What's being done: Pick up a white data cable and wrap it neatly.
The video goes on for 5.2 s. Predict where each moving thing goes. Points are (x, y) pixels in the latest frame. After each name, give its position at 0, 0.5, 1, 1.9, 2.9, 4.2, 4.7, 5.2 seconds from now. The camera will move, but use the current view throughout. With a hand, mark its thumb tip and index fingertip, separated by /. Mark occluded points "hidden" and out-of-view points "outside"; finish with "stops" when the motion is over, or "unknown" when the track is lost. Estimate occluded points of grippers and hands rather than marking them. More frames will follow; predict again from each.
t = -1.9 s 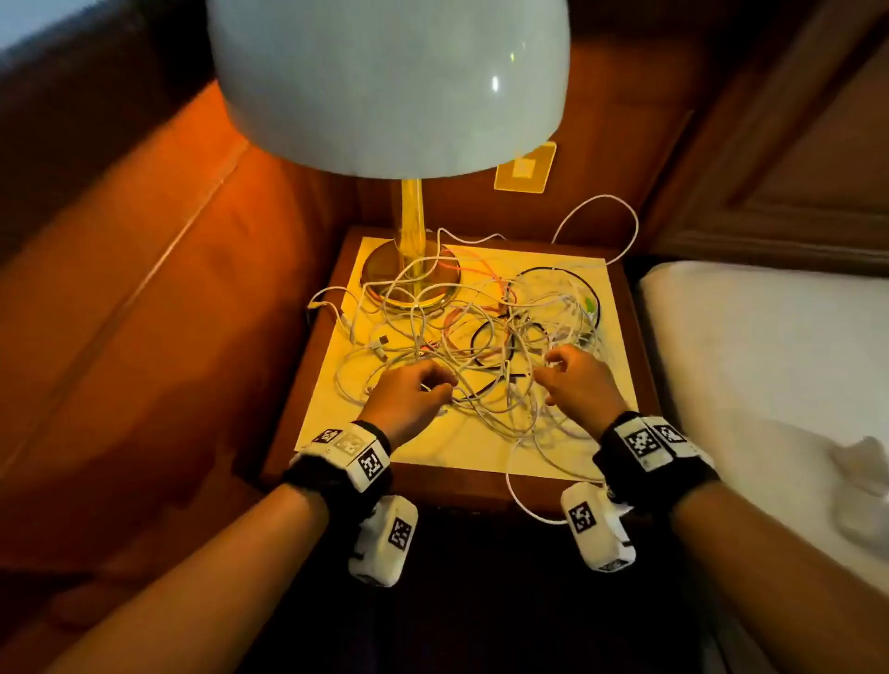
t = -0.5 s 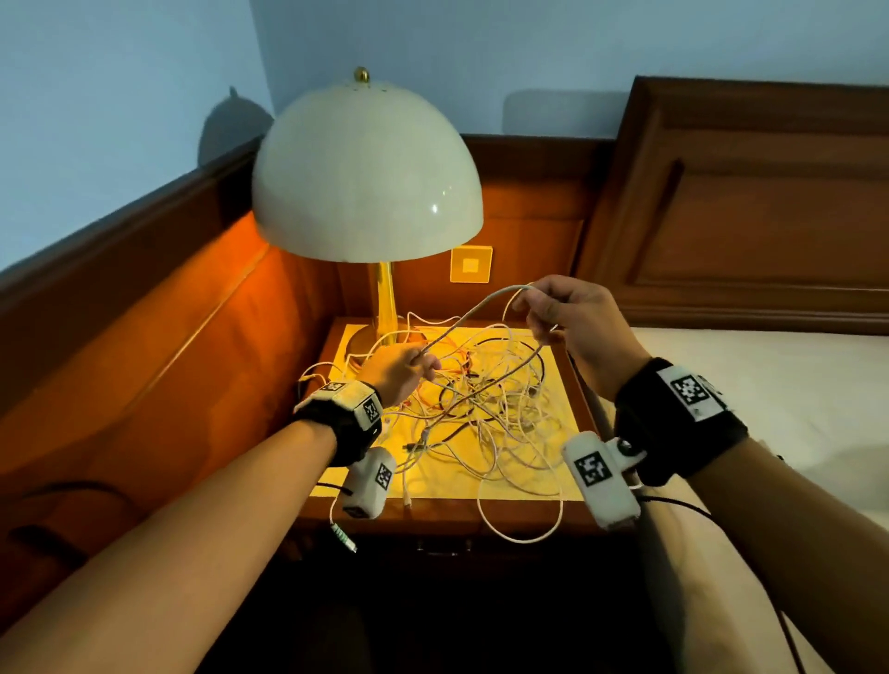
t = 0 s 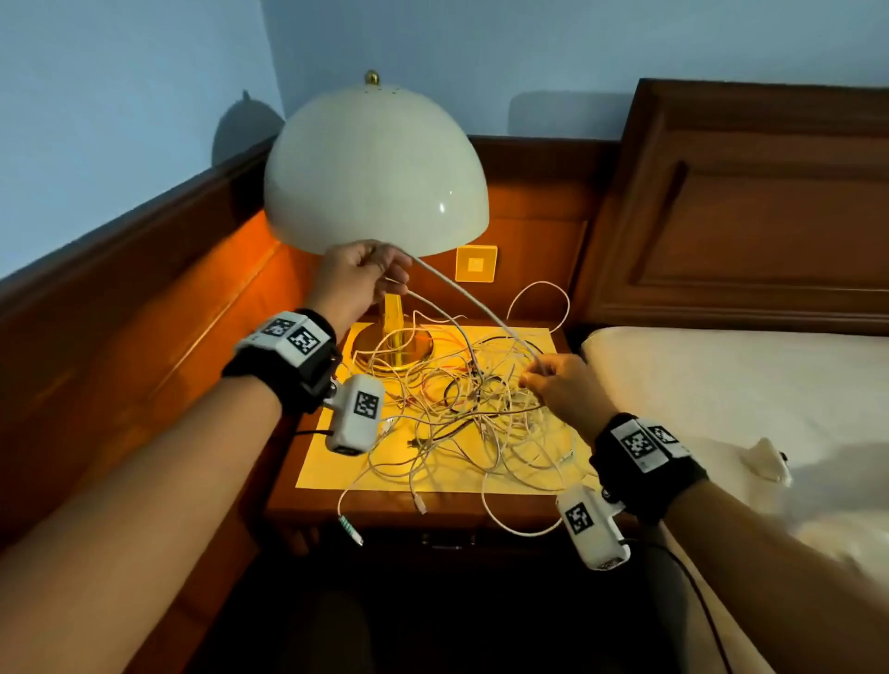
white data cable: (465, 293) (413, 321) (411, 282) (458, 397) (375, 311) (471, 480) (467, 473) (480, 486)
left hand: (384, 248)/(405, 264) (300, 310)/(318, 331) (317, 375)/(340, 390) (453, 377)/(457, 400) (237, 293)/(266, 302) (432, 488)/(426, 515) (422, 458)/(410, 487) (386, 502)/(361, 548)
right hand: (522, 377)/(525, 391) (500, 409)/(503, 410) (494, 339)/(481, 341) (462, 418)/(477, 437) (494, 332)/(482, 343) (510, 489)/(520, 489) (488, 524)/(496, 516) (573, 472)/(582, 474)

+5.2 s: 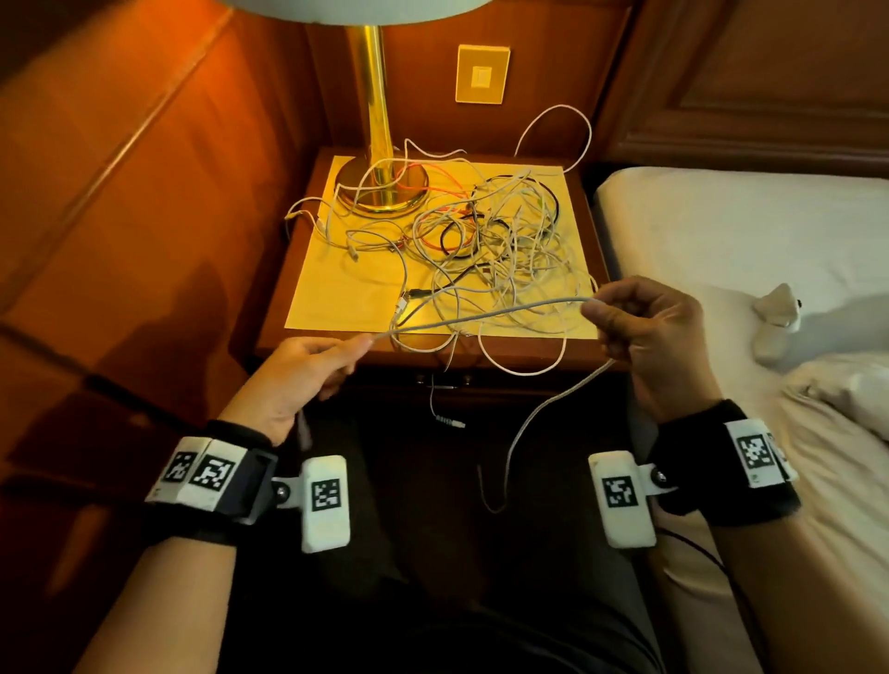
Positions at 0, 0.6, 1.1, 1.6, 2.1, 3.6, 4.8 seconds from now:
white data cable: (479, 315) (447, 346) (493, 332) (474, 366) (467, 375) (474, 363) (435, 328)
left hand: (376, 332)/(351, 374) (336, 267)/(366, 281) (446, 333)/(462, 376) (447, 314)/(440, 356) (441, 331)/(449, 367) (457, 319)/(473, 352) (393, 284)/(419, 313)
right hand: (583, 302)/(594, 304) (509, 379)/(524, 381) (532, 333)/(528, 349) (495, 327)/(469, 357) (501, 330)/(479, 346) (488, 331)/(482, 335) (483, 386)/(488, 406)

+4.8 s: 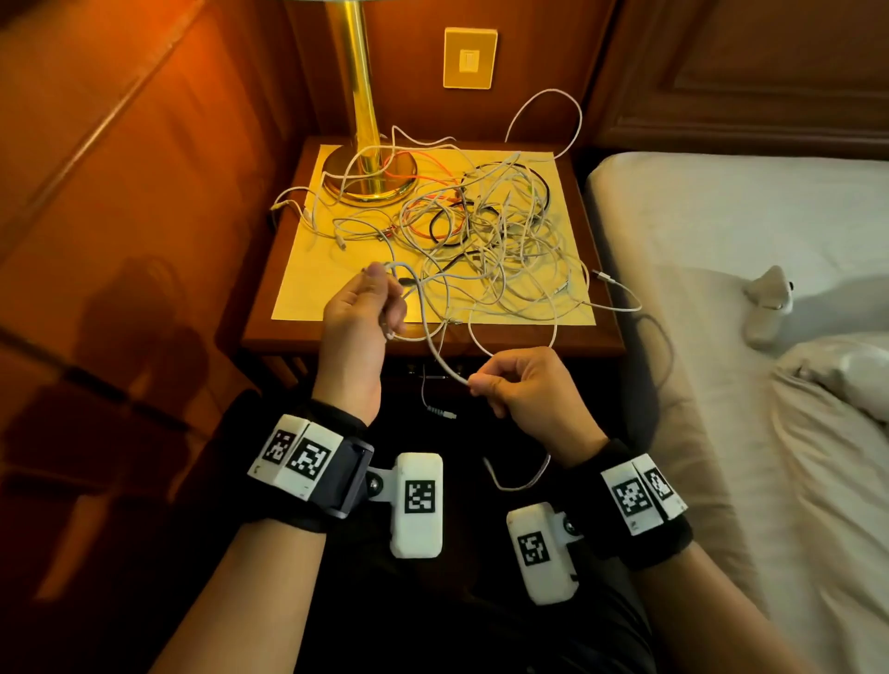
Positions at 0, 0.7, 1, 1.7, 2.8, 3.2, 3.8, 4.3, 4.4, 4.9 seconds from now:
white data cable: (420, 313) (465, 363) (471, 393) (464, 399) (383, 314) (393, 331) (458, 371) (473, 379) (471, 383) (467, 401)
left hand: (375, 268)/(402, 297) (453, 316)/(466, 352) (465, 339)/(473, 372) (470, 348)/(429, 382) (335, 284)/(366, 291) (365, 291)/(386, 300) (442, 327)/(457, 351) (479, 349)/(481, 349) (468, 353)/(480, 361) (465, 351)/(449, 384)
right hand: (470, 372)/(475, 392) (478, 339)/(474, 331) (462, 344)/(475, 330) (469, 378)/(463, 363) (507, 377)/(511, 396) (445, 434)/(424, 437) (484, 348)/(487, 334) (480, 357)/(482, 392) (478, 367)/(482, 397) (492, 364)/(493, 365)

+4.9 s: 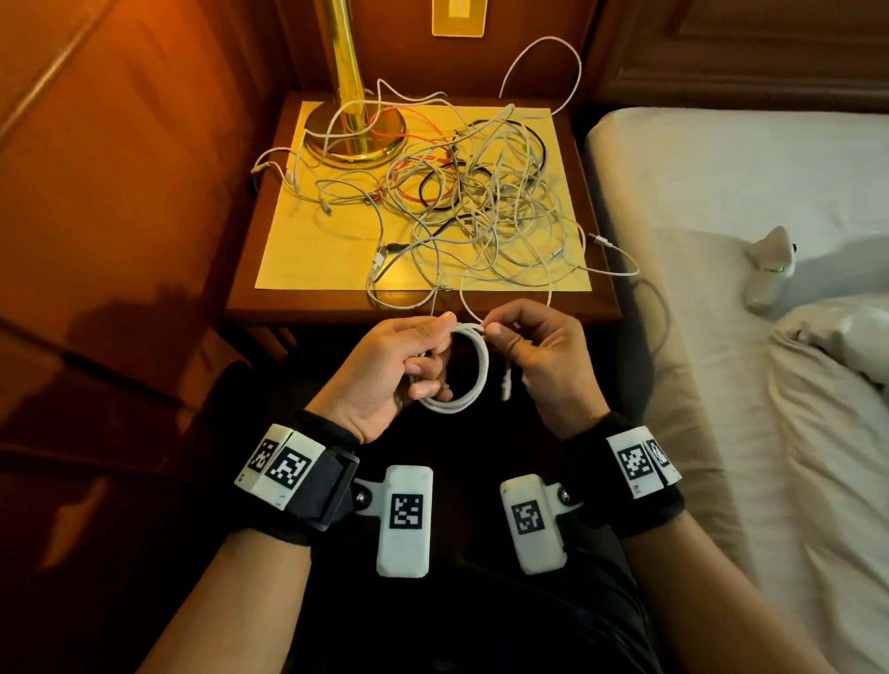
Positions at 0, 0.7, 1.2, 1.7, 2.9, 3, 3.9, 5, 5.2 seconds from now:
white data cable: (456, 367) (457, 345) (462, 347) (454, 330) (473, 328) (469, 331) (462, 326) (316, 231) (303, 228)
left hand: (452, 314)/(436, 349) (440, 303)/(460, 330) (445, 303)/(467, 328) (429, 294)/(435, 333) (449, 320)/(464, 327) (443, 318)/(461, 326) (439, 307)/(456, 316) (290, 275)/(271, 246) (293, 278)/(274, 255)
right hand: (482, 329)/(483, 330) (463, 348)/(458, 344) (486, 333)/(466, 339) (490, 344)/(489, 345) (494, 327)/(479, 330) (480, 333)/(470, 350) (478, 335)/(482, 336) (329, 230)/(330, 232) (311, 231)/(309, 228)

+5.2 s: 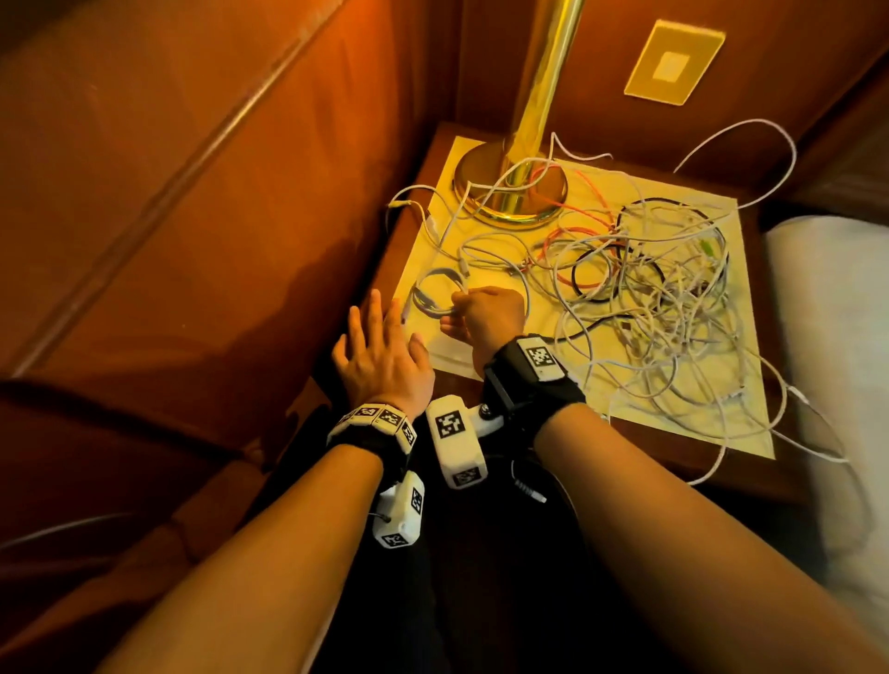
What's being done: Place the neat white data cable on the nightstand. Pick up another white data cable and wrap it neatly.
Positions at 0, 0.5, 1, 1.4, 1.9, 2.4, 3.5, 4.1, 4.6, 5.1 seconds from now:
white data cable: hidden hidden (579, 374) (709, 209) outside outside outside outside outside outside
left hand: (413, 343)/(397, 309) (411, 340)/(394, 307) (408, 336)/(389, 300) (699, 219)/(667, 188) (822, 117)/(785, 198) (660, 179)/(627, 204) outside (853, 163)/(863, 200) (717, 235)/(704, 258) (552, 340)/(537, 300)
right hand: (452, 303)/(455, 304) (518, 299)/(524, 308) (606, 369)/(604, 372) (760, 190)/(745, 184) outside unknown

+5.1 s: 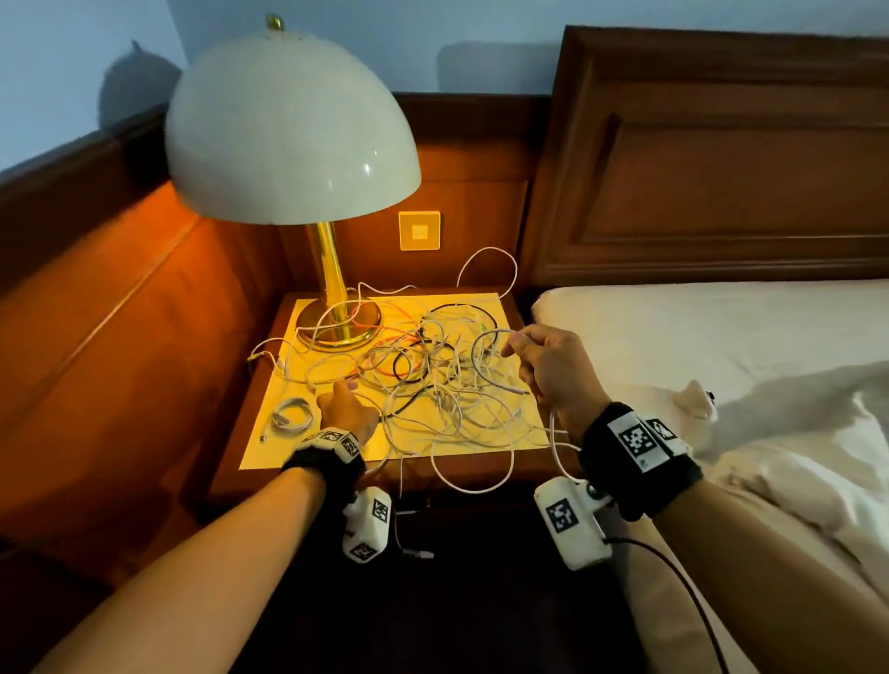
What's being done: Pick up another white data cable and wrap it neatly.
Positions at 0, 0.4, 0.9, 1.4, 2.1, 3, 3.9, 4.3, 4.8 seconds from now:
white data cable: (497, 333) (470, 365) (413, 381) (390, 404) (425, 455) (416, 453) (359, 430) (357, 456) (407, 493)
left hand: (368, 413)/(354, 390) (481, 388)/(478, 356) (283, 318)/(294, 346) (239, 376)/(248, 391) (387, 452)/(412, 470) (383, 445)/(402, 483) (294, 416)/(292, 441) (325, 402)/(341, 441) (407, 442)/(421, 491)
right hand: (518, 331)/(506, 356) (484, 364)/(489, 393) (509, 444)/(522, 450) (508, 429)/(521, 430) (454, 459)/(465, 468) (497, 410)/(504, 423) (464, 482)/(472, 490) (404, 528)/(409, 540) (429, 451)/(439, 460)

